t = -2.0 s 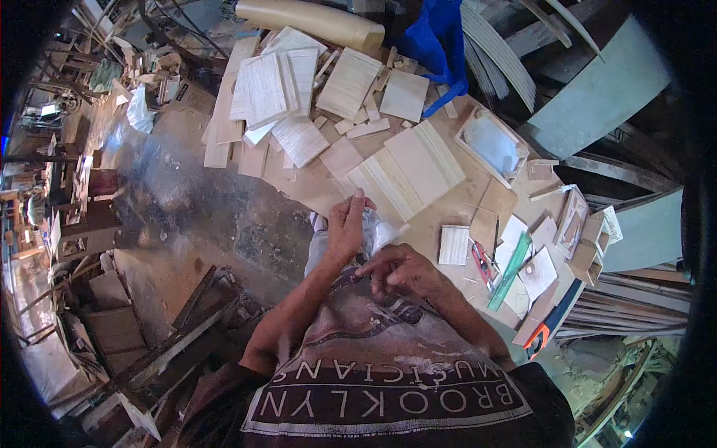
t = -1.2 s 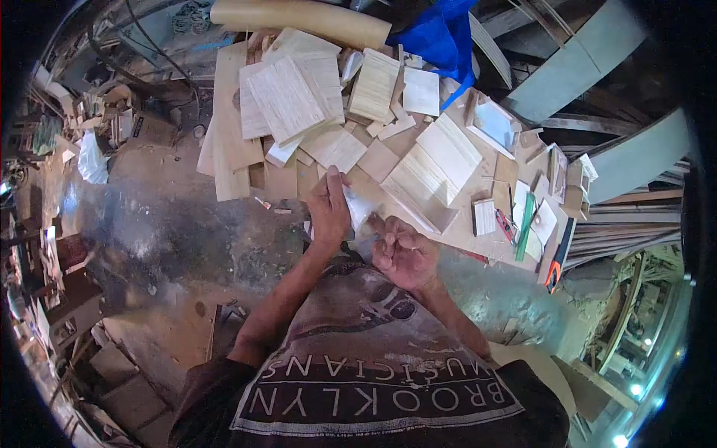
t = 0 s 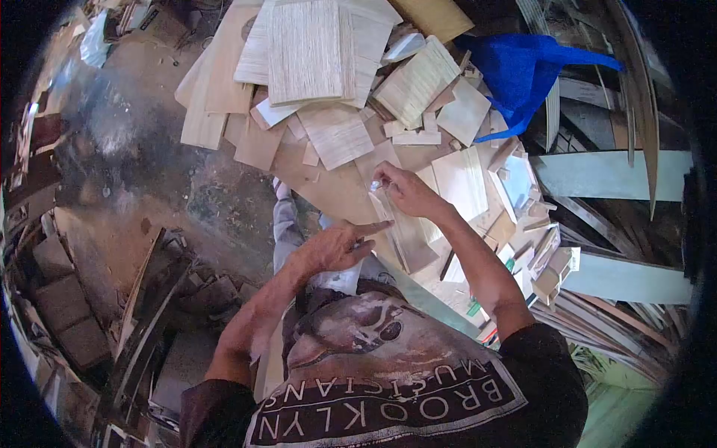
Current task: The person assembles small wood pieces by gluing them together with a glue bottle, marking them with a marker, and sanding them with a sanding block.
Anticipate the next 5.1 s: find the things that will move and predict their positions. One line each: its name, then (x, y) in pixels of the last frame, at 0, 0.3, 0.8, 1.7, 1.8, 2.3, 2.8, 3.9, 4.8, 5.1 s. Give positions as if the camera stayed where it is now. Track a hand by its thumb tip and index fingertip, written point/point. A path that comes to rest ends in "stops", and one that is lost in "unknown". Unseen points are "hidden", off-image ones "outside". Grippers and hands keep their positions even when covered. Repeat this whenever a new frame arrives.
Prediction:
small glue bottle: (375, 185) (370, 186) (370, 188) (375, 191) (381, 193) (387, 177) hidden (378, 184) (390, 180) (396, 180)
translucent white plastic bottle: (341, 277) (341, 277) (340, 279) (338, 281) (339, 282) (340, 281) (357, 279) (361, 293) hidden hidden
small square plywood piece: (374, 159) (374, 159) (374, 159) (374, 159) (374, 159) (374, 159) (379, 165) (352, 169) stops
left hand: (369, 248)/(388, 222) (369, 246)/(387, 221) (363, 248)/(384, 223) (366, 248)/(387, 222) (365, 247)/(387, 221) (364, 246)/(386, 221) (369, 240)/(369, 235) (383, 256)/(394, 243) (448, 227)/(443, 226) (450, 216)/(446, 216)
right hand: (392, 187)/(379, 177) (384, 188)/(368, 180) (380, 188)/(365, 180) (399, 193)/(373, 178) (402, 195)/(376, 177) (408, 187)/(388, 165) (413, 175)/(398, 151) (389, 191)/(374, 172) (393, 181)/(386, 164) (403, 181)/(396, 166)

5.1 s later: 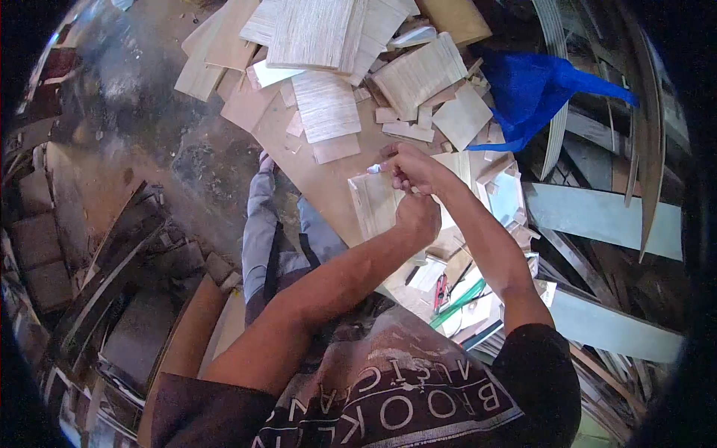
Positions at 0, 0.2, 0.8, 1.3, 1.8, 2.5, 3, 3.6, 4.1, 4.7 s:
small glue bottle: (378, 168) (387, 174) (380, 168) (372, 171) (380, 168) (361, 168) hidden hidden hidden (376, 167)
translucent white plastic bottle: hidden hidden hidden hidden hidden hidden hidden (375, 331) (282, 232) (376, 271)
left hand: (427, 217)/(423, 216) (424, 226)/(419, 224) (422, 226)/(419, 225) (428, 223)/(427, 220) (423, 229)/(421, 228) (419, 232)/(417, 229) (422, 230)/(419, 230) (409, 276)/(398, 262) (301, 194)/(302, 187) (402, 245)/(394, 238)
right hand: (385, 169)/(382, 155) (389, 165)/(389, 151) (390, 173)/(383, 150) (385, 178)/(374, 150) (400, 176)/(382, 149) (384, 175)/(357, 147) (383, 176)/(355, 152) (372, 195)/(353, 172) (375, 194)/(360, 177) (384, 170)/(373, 149)

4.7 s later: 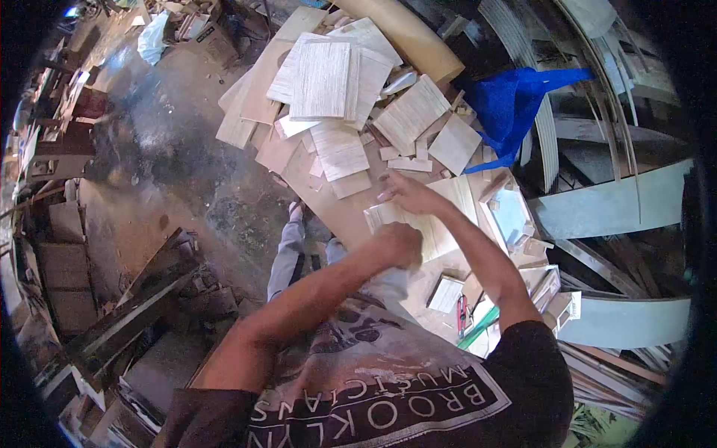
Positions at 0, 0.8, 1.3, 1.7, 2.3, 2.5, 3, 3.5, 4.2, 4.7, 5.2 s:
small glue bottle: (384, 196) (370, 210) (396, 189) (393, 198) (366, 202) (366, 206) (367, 206) (367, 207) (516, 270) hidden hidden
translucent white plastic bottle: (390, 282) hidden hidden hidden hidden hidden hidden hidden (472, 256) (510, 261) (501, 247)
left hand: (411, 256)/(404, 252) (433, 243)/(434, 230) (423, 245)/(420, 239) (423, 251)/(426, 241) (410, 249)/(411, 241) (409, 248)/(411, 241) (415, 251)/(416, 246) (421, 244)/(421, 240) (475, 232)/(474, 239) (501, 231)/(505, 242) (401, 160)/(395, 157)
right hand: (391, 198)/(380, 181) (369, 203)/(370, 190) (392, 189)/(396, 179) (388, 197)/(394, 189) (369, 203)/(362, 188) (367, 212)/(365, 198) (376, 217)/(368, 199) (377, 221)/(367, 198) (475, 263)/(519, 265) (512, 265)/(544, 272) (492, 229)/(524, 225)

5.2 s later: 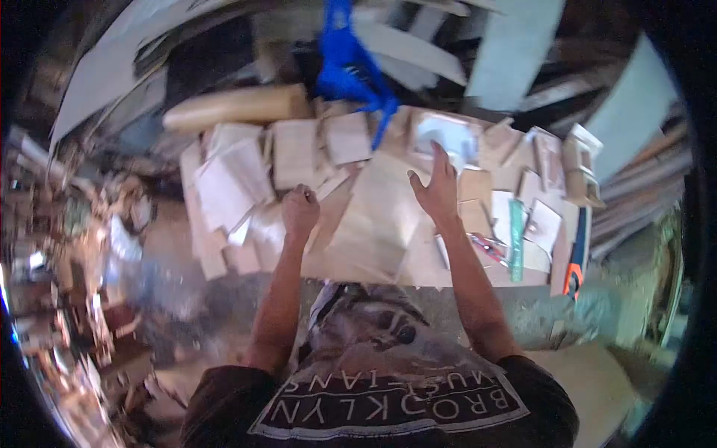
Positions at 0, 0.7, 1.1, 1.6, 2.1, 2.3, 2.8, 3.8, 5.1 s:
small glue bottle: hidden hidden hidden (305, 181) (324, 201) (327, 204) (332, 205) (335, 204) (327, 204)
translucent white plastic bottle: (448, 172) (427, 169) stops
small square plywood piece: (304, 237) (301, 237) (316, 223) (275, 221) (319, 232) (322, 233) (326, 233) (330, 228) (295, 234)
left hand: (311, 193)/(308, 194) (295, 246)/(297, 242) (312, 233)/(311, 235) (267, 232)/(267, 232) (311, 250)/(310, 242) (313, 251)/(313, 242) (318, 250)/(319, 241) (324, 247)/(323, 240) (286, 249)/(285, 238)
right hand: (414, 172)/(433, 142) (305, 223)/(302, 197) (313, 199)/(306, 174) (298, 207)/(301, 170) (324, 216)/(320, 190) (326, 219)/(322, 192) (331, 217)/(328, 189) (334, 217)/(333, 185) (318, 232)/(325, 192)

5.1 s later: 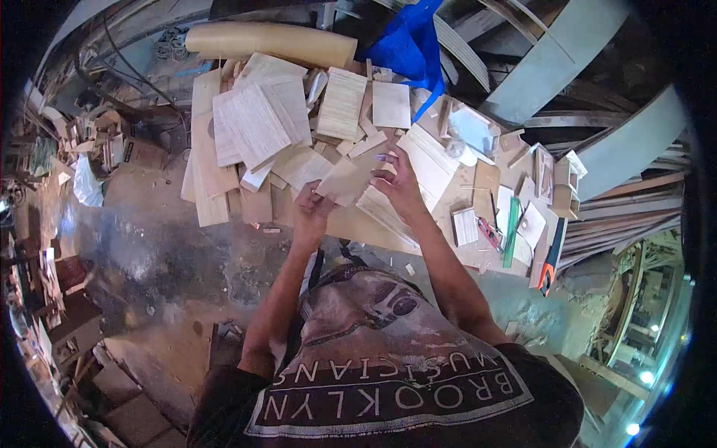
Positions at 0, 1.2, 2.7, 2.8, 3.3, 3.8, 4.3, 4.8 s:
small square plywood piece: (344, 181) (349, 183) (365, 189) (365, 189) (365, 190) (363, 191) (363, 190) (354, 184)
left hand: (332, 196)/(330, 185) (329, 191)/(331, 177) (360, 207)/(355, 199) (359, 206)/(353, 200) (359, 206)/(353, 202) (335, 204)/(344, 198) (338, 209)/(341, 205) (328, 205)/(326, 192)

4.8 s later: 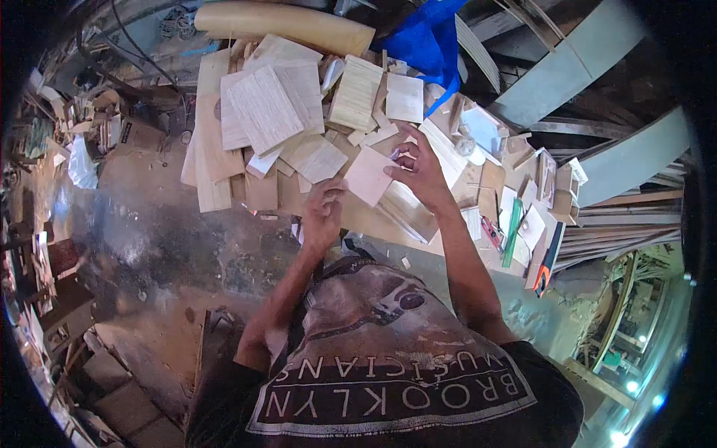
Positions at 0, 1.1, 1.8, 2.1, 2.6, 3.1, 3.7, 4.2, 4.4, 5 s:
small glue bottle: (399, 155) (477, 233) (445, 232) (437, 241) (509, 261) (460, 283) (434, 279) (427, 309) (427, 316) (438, 310)
small square plywood piece: (370, 176) (388, 172) (422, 255) (423, 257) (486, 266) (444, 269) (415, 260) (419, 257) (414, 250) (422, 270)
left hand: (341, 196)/(339, 182) (369, 179)/(382, 180) (412, 275)/(420, 255) (411, 278)/(421, 259) (463, 285)/(488, 261) (427, 277)/(427, 259) (403, 266)/(403, 259) (413, 272)/(410, 261) (408, 263)/(404, 257) (414, 282)/(412, 273)
right hand: (385, 173)/(400, 128) (467, 238)/(480, 223) (435, 244)/(451, 221) (434, 247)/(447, 223) (496, 274)/(512, 247) (448, 286)/(466, 278) (421, 281)/(433, 273) (426, 311)/(435, 298) (426, 318)/(433, 307) (435, 311)/(442, 299)

